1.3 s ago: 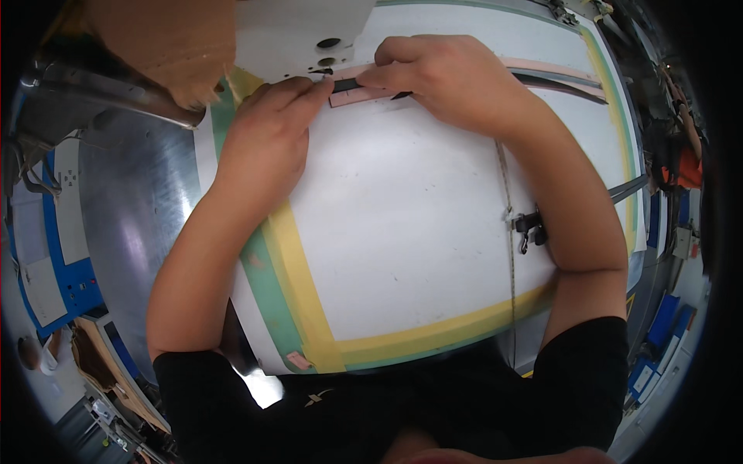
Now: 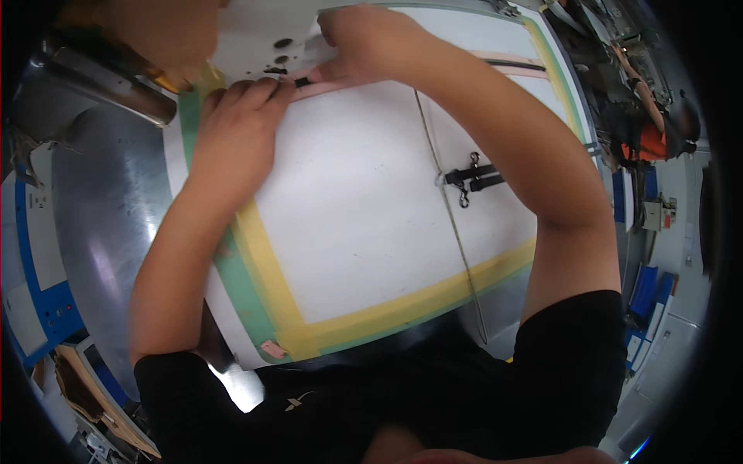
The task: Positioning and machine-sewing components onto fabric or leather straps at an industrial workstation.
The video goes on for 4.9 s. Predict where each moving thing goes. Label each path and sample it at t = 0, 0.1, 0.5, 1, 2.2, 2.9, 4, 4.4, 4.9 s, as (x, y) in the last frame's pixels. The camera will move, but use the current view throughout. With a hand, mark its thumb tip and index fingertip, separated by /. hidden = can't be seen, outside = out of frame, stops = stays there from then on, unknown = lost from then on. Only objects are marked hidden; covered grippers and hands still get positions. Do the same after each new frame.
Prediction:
long black strap: (492, 63) (324, 75) (398, 65) (417, 62) (439, 65) (435, 63) (431, 62) stops
small black thread snips: hidden hidden hidden hidden (348, 90) (334, 104) (326, 107) stops
left hand: (260, 115)/(286, 81) (258, 115)/(285, 79) (248, 120)/(278, 83) (249, 118)/(277, 82) (297, 129)/(294, 82) (274, 136)/(280, 100) (294, 140)/(274, 86) stops
right hand: (319, 76)/(342, 42) (347, 65)/(369, 37) (456, 65)/(480, 44) (536, 71)/(561, 68) (346, 94)/(329, 83) (343, 107)/(326, 94) (345, 96)/(328, 96) (348, 98)/(341, 99) (345, 98)/(337, 98)

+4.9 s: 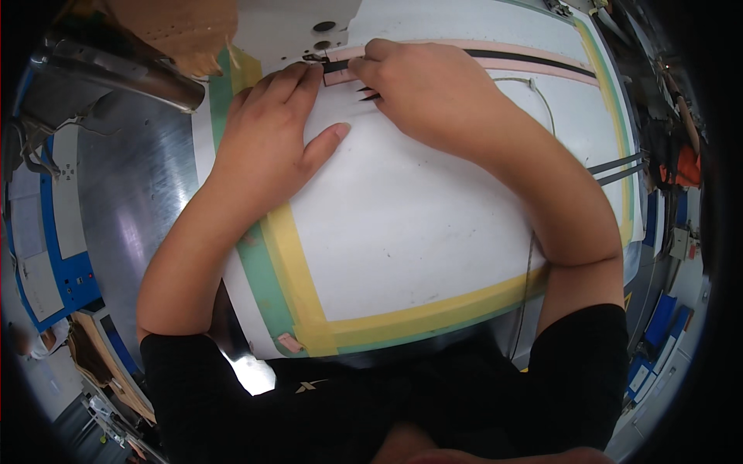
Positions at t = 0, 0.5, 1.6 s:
long black strap: (478, 53) (476, 54) (509, 56)
small black thread snips: (371, 95) (373, 97) (426, 80)
left hand: (334, 126)/(315, 69) (337, 127)/(316, 68) (356, 113)/(329, 63)
right hand: (389, 85)/(380, 84) (389, 85)/(368, 81) (443, 79)/(426, 63)

